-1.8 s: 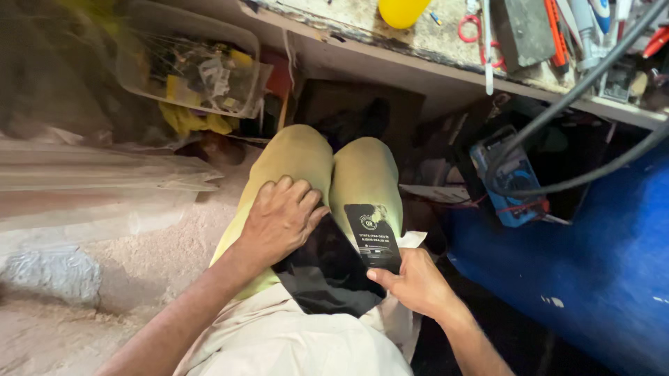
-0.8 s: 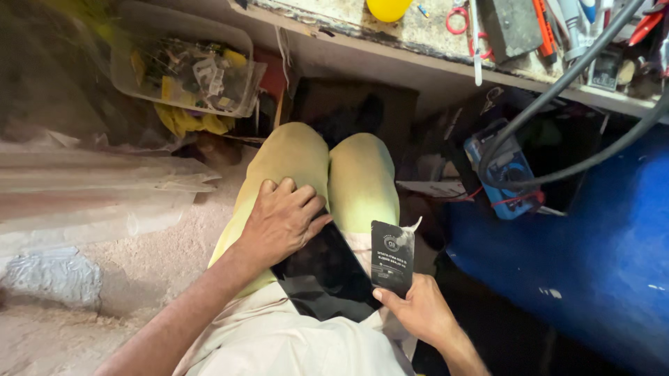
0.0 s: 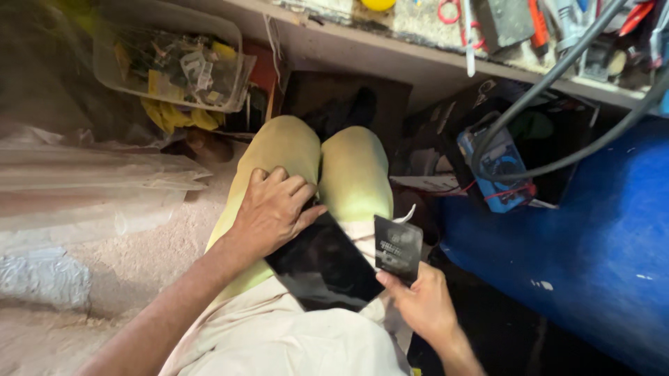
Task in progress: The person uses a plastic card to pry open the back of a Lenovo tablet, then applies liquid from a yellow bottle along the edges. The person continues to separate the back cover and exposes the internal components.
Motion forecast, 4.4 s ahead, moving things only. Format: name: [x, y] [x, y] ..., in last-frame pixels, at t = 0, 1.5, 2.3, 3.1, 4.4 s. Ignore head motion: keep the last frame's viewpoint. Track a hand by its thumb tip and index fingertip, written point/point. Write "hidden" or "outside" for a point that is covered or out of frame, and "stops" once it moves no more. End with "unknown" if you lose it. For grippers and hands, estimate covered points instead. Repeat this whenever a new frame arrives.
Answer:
black Lenovo tablet: [319, 259] [306, 258] [327, 252] [333, 246] [339, 244]
dark plastic pry card: [397, 249] [426, 243] [418, 199] [445, 242] [430, 242]
left hand: [323, 212]/[311, 194] [274, 216]/[258, 198] [334, 236]/[330, 210] [341, 182]/[337, 190] [324, 180]/[327, 204]
right hand: [379, 276]/[387, 275] [387, 265]/[379, 258] [382, 221]/[385, 210] [390, 257]/[378, 251] [371, 263]/[368, 252]

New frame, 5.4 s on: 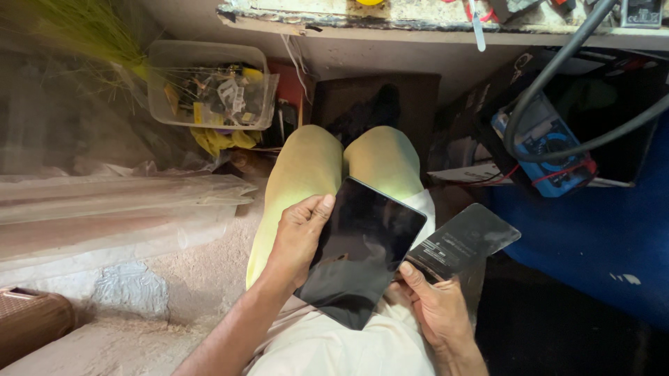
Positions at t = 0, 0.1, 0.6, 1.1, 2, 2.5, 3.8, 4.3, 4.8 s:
black Lenovo tablet: [362, 252] [362, 251] [357, 251] [355, 254] [353, 259] stops
dark plastic pry card: [463, 243] [463, 242] [454, 235] [449, 232] [446, 233] [444, 232] [440, 224] stops
left hand: [330, 198]/[342, 213] [331, 199]/[341, 212] [322, 202]/[335, 211] [321, 204]/[341, 208] [316, 210]/[334, 214] [312, 216]/[331, 218] stops
right hand: [405, 268]/[408, 261] [406, 267]/[407, 261] [404, 264]/[401, 256] [401, 265]/[397, 262] stops

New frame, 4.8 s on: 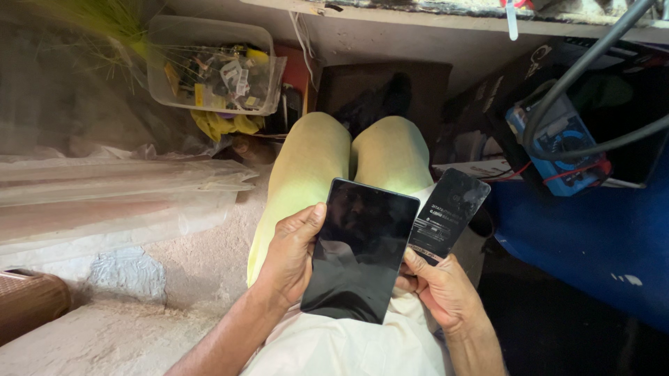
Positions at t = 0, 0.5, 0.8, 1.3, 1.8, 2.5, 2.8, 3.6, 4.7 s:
black Lenovo tablet: [360, 251] [360, 250] [360, 249] [360, 249] [360, 247] [350, 227] [353, 229] [349, 228] [333, 233]
dark plastic pry card: [448, 214] [451, 215] [450, 214] [450, 212] [450, 210] [463, 217] [477, 221] [481, 218] [461, 216]
left hand: [320, 206]/[342, 209] [319, 205]/[340, 206] [318, 205]/[340, 207] [317, 204]/[341, 208] [316, 203]/[341, 207] [355, 171]/[357, 179] [373, 192]/[370, 174] [329, 295]/[310, 196] [360, 280]/[358, 194]
right hand: [408, 251]/[402, 251] [412, 252]/[407, 254] [410, 252]/[407, 252] [408, 250]/[399, 246] [409, 247]/[399, 243] [421, 249]/[409, 246] [431, 248]/[422, 246] [438, 247]/[427, 245] [416, 247]/[415, 246]

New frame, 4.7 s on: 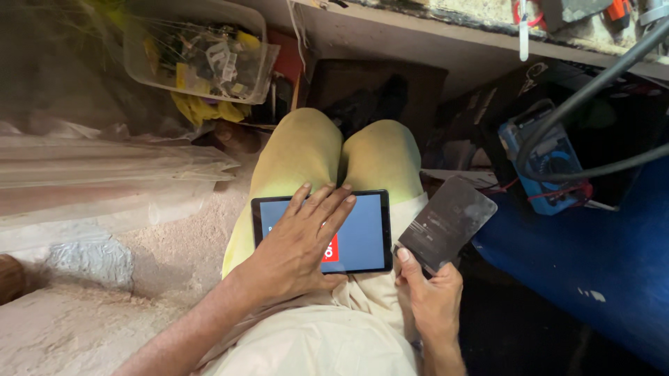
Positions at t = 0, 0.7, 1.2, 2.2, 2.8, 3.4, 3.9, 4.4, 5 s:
black Lenovo tablet: [322, 233] [324, 238] [322, 242] [321, 248] [316, 247] [316, 245] [318, 251] stops
dark plastic pry card: [447, 223] [443, 208] [436, 180] [375, 179] [362, 192] [357, 200] [357, 199] [376, 200] [382, 213]
left hand: [346, 282]/[351, 195] [341, 283]/[359, 205] [339, 285]/[361, 210] [336, 297]/[359, 226] [328, 302]/[339, 225] [295, 292]/[289, 206] [297, 292]/[293, 210] stops
right hand: [402, 251]/[401, 250] [398, 237]/[395, 244] [395, 211]/[395, 215] [392, 209]/[388, 201] [383, 211]/[386, 200] [384, 213]/[384, 207] [382, 215]/[378, 204] [386, 223]/[387, 215] [382, 225]/[389, 217]

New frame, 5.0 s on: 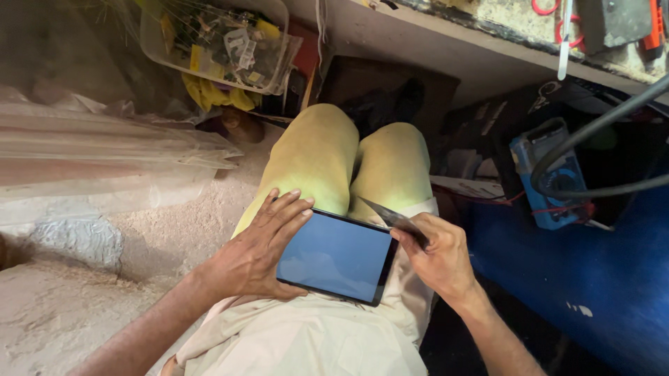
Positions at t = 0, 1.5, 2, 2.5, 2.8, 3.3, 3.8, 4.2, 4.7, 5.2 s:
black Lenovo tablet: [330, 255] [329, 256] [334, 248] [340, 270] [340, 270] [340, 270] [336, 243] stops
dark plastic pry card: [394, 220] outside stops
yellow squeeze bottle: hidden outside outside outside outside [508, 103] [448, 260] [452, 261] [455, 255] [455, 250]
left hand: [303, 291]/[309, 210] [320, 296]/[324, 221] [325, 292]/[322, 213] [335, 173]/[303, 82] [376, 37]/outside [335, 187]/[350, 142] [321, 287]/[342, 209] [320, 289]/[340, 219] [321, 291]/[338, 224] [317, 291]/[337, 226]
right hand: [392, 232]/[400, 225] [545, 1]/outside outside outside outside [470, 141]/[504, 107] [439, 282]/[456, 251] [447, 274]/[469, 247] [452, 269]/[472, 239] [452, 266]/[469, 235]

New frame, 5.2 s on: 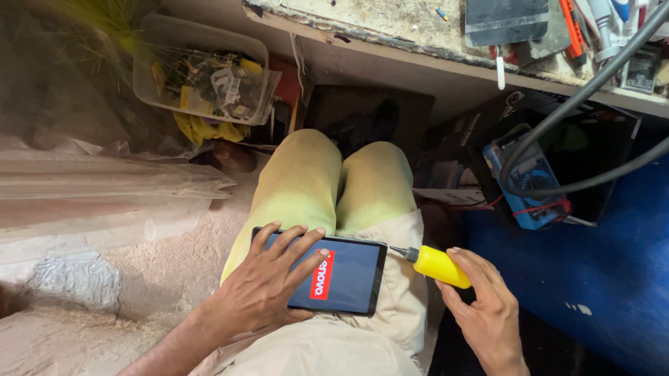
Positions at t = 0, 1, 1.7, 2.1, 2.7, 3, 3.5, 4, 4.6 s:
black Lenovo tablet: [320, 273] [319, 275] [319, 274] [320, 275] [329, 274] [329, 271] [326, 267] [327, 266] [337, 256]
dark plastic pry card: [506, 18] [506, 18] [506, 18] [506, 18] [506, 18] [506, 18] [506, 18] outside [458, 277]
yellow squeeze bottle: [442, 267] [440, 260] [437, 257] [437, 255] [461, 7] outside outside outside hidden
left hand: [309, 319]/[323, 252] [310, 320]/[323, 253] [311, 318]/[323, 253] [310, 319]/[324, 253] [318, 322]/[334, 246] [321, 320]/[332, 241] [317, 318]/[330, 241] [319, 316]/[331, 239] [327, 304]/[334, 226]
right hand: [441, 283]/[455, 251] [439, 274]/[450, 243] [438, 270]/[445, 240] [435, 272]/[445, 238] [406, 74]/[446, 3] outside [495, 1]/outside outside [420, 301]/[421, 294]

